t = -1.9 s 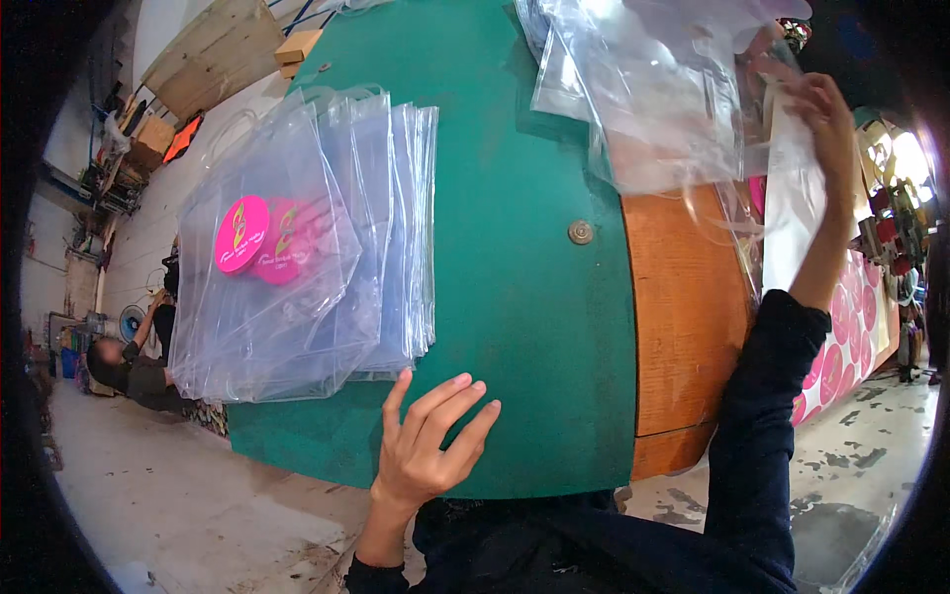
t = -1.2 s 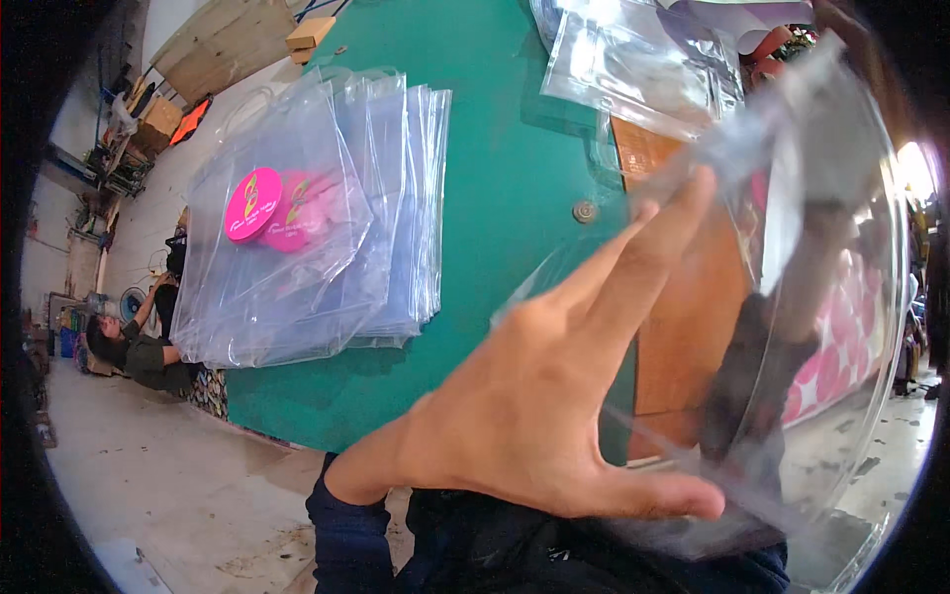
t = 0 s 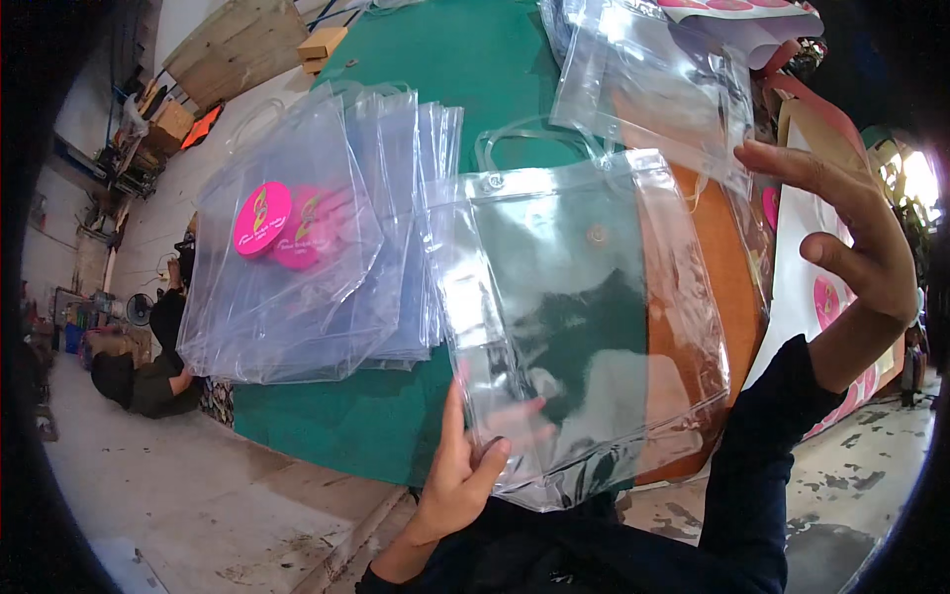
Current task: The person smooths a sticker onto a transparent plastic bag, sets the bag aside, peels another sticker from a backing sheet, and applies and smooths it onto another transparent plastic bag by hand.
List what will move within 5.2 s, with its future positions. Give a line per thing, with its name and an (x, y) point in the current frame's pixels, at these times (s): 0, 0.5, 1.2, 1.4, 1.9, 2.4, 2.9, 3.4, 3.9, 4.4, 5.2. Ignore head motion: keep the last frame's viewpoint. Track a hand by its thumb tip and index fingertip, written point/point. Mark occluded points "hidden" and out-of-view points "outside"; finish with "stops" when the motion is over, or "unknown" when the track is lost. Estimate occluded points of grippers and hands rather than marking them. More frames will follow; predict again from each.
transparent plastic bag with handles: (576, 324) (578, 354) (580, 344) (584, 340) (581, 331) stops
left hand: (496, 433)/(459, 354) (472, 448)/(431, 376) (564, 450)/(558, 370) (564, 438)/(563, 360) (574, 417)/(555, 342) unknown
right hand: (798, 272)/(757, 151) (785, 262)/(744, 151) (787, 248)/(742, 135) (797, 247)/(752, 131) (814, 244)/(774, 121) (817, 239)/(777, 113) (819, 238)/(776, 111) (806, 224)/(763, 108) (805, 212)/(768, 109) (806, 211)/(767, 108) (816, 364)/(818, 322)

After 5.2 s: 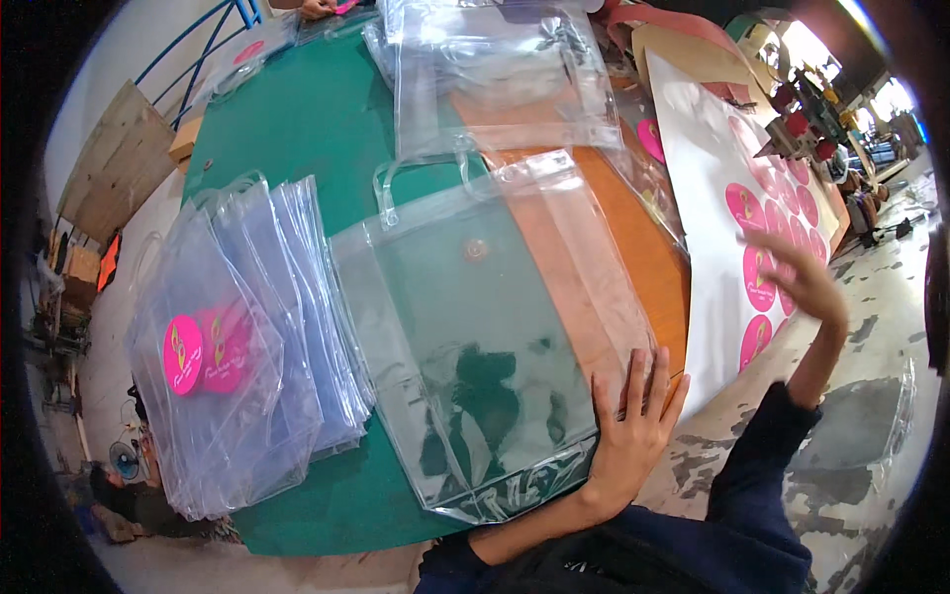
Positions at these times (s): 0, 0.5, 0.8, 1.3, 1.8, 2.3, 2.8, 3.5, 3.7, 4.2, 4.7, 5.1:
white backing sheet with pink stickers: (739, 230) (739, 230) (755, 249) (744, 246) (734, 251) (736, 247) (732, 243) (733, 242) (738, 244) (735, 239) (739, 235) (742, 235)
left hand: (666, 416)/(688, 375) (658, 495)/(666, 472) (664, 470)/(649, 440) (686, 487)/(685, 455) (740, 407)/(760, 412) (750, 398)/(765, 390) (747, 396)/(761, 389) (750, 403)/(767, 393) (755, 407)/(772, 398) (747, 407)/(764, 400) (747, 399)/(767, 393) (740, 411)/(758, 405)
right hand: (769, 269)/(756, 228) (735, 286)/(746, 244) (735, 283)/(747, 244) (753, 358)/(769, 332) (760, 382)/(769, 355) (770, 369)/(776, 352) (767, 368)/(773, 352) (768, 373)/(768, 366) (775, 376)/(773, 372) (772, 368)/(772, 367) stops

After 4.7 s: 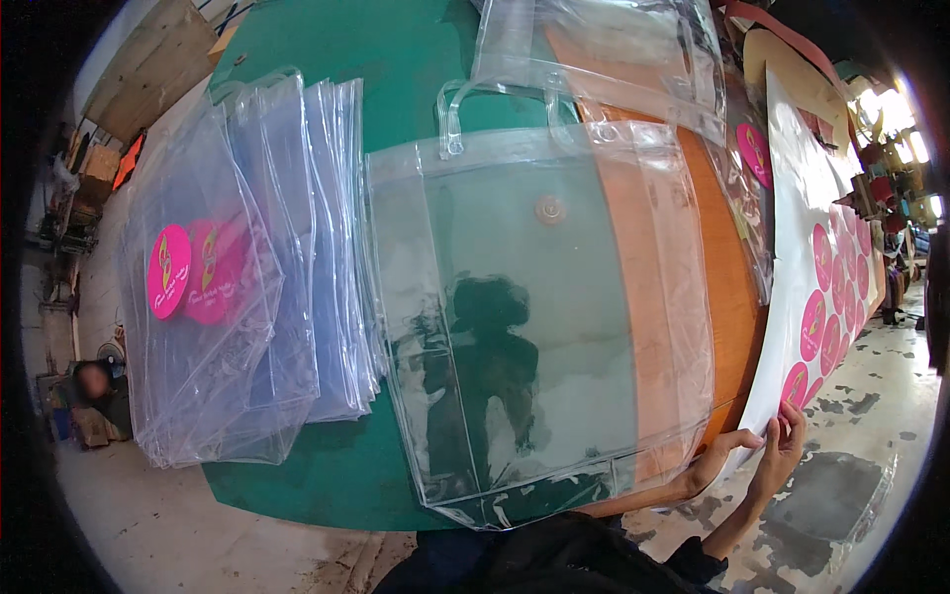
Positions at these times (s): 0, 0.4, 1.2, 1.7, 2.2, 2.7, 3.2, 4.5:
left hand: (752, 435)/(769, 432) (740, 443)/(755, 441) (737, 436)/(751, 440) (734, 424)/(735, 459) (731, 425)/(736, 459) (726, 428)/(730, 450) (734, 437)/(738, 450) (725, 443)/(748, 435)

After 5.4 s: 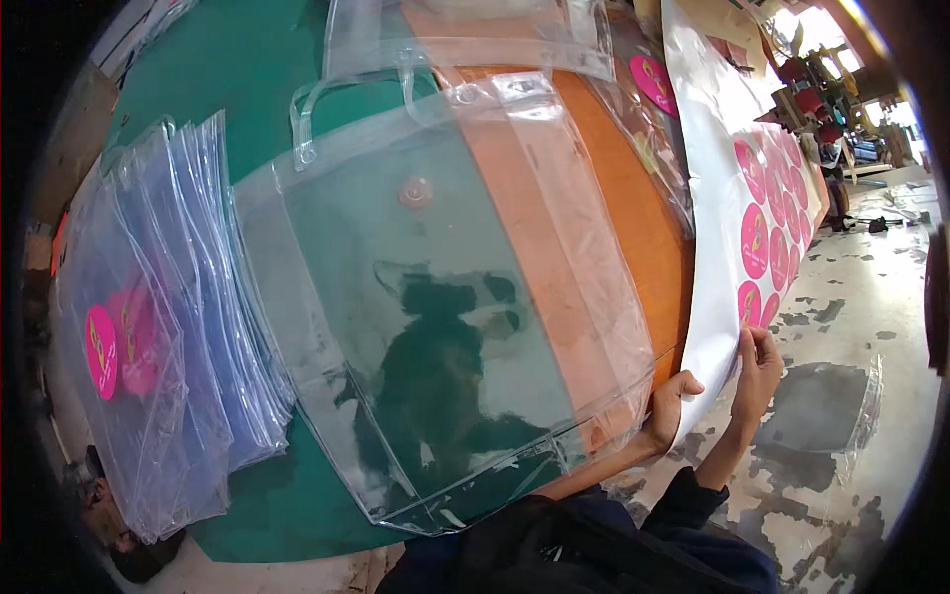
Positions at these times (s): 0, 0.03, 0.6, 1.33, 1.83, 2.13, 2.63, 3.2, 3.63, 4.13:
round pink logo sticker: (750, 304) (751, 304) (767, 317) (834, 247) (607, 319) (430, 399) (434, 415) (424, 331) (433, 310) (438, 315)
white backing sheet with pink stickers: (745, 203) (747, 203) (746, 205) (743, 203) (743, 177) stops
left hand: (691, 382)/(716, 363) (692, 382)/(717, 362) (692, 380)/(719, 363) (703, 379)/(718, 354) (447, 420)/(487, 322) (387, 409)/(427, 345) (354, 404)/(404, 341) (366, 354)/(386, 293) (387, 365)/(368, 298) (393, 384)/(377, 311)
right hand: (747, 327)/(740, 329) (748, 327)/(741, 329) (784, 306)/(773, 307) (858, 237)/(844, 220) (627, 324)/(630, 284) (539, 458)/(539, 395) (568, 374)/(567, 333) (494, 297)/(486, 286) (510, 270)/(504, 259) (523, 285)/(518, 275)

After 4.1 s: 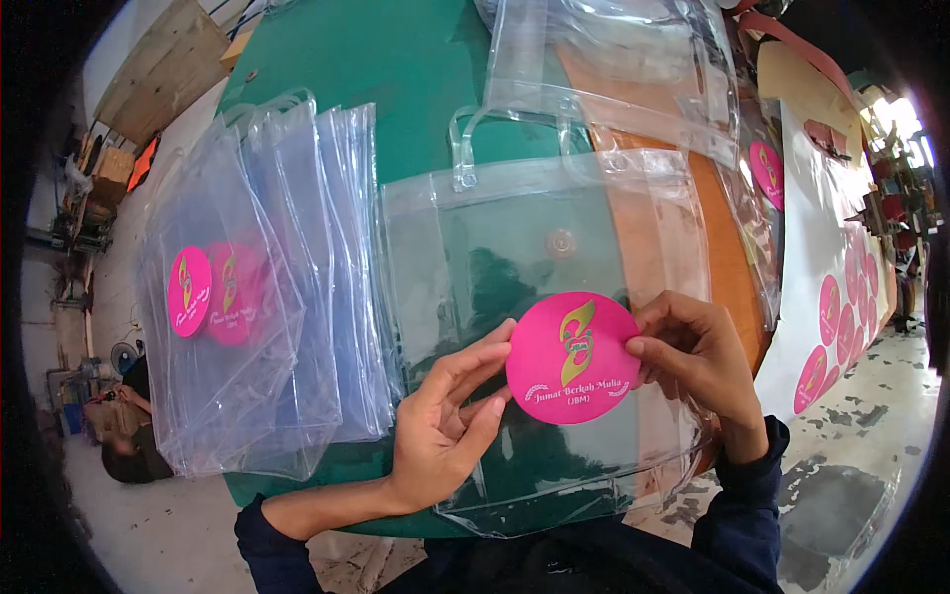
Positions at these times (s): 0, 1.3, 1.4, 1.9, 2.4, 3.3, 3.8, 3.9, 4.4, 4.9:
round pink logo sticker: (574, 358) (612, 338) (608, 340) (582, 348) (579, 339) (573, 345) (573, 342) (573, 342) (576, 342) (585, 339)
left hand: (499, 400)/(505, 335) (514, 449)/(538, 396) (514, 450)/(537, 397) (518, 449)/(537, 397) (519, 443)/(518, 401) (518, 440)/(520, 389) (519, 443)/(518, 389) unknown
right hand: (631, 341)/(626, 331) (662, 306)/(655, 307) (661, 310)/(653, 308) (639, 318)/(629, 316) (634, 314)/(625, 314) (627, 316)/(618, 317) (627, 314)/(619, 318) unknown

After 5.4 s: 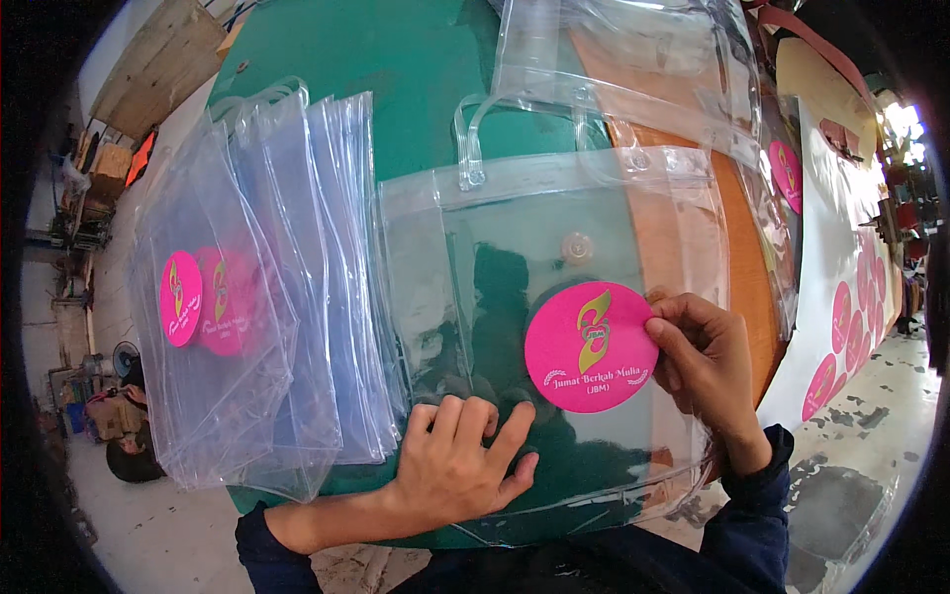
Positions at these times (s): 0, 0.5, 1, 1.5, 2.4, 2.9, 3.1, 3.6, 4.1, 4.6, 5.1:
left hand: (526, 456)/(524, 402) (524, 455)/(522, 404) (518, 426)/(524, 335) (549, 461)/(540, 371) (562, 426)/(529, 329) (569, 411)/(536, 313) (571, 412)/(543, 315) (573, 398)/(542, 296) (595, 449)/(577, 355) (605, 485)/(591, 391) (592, 513)/(612, 421)

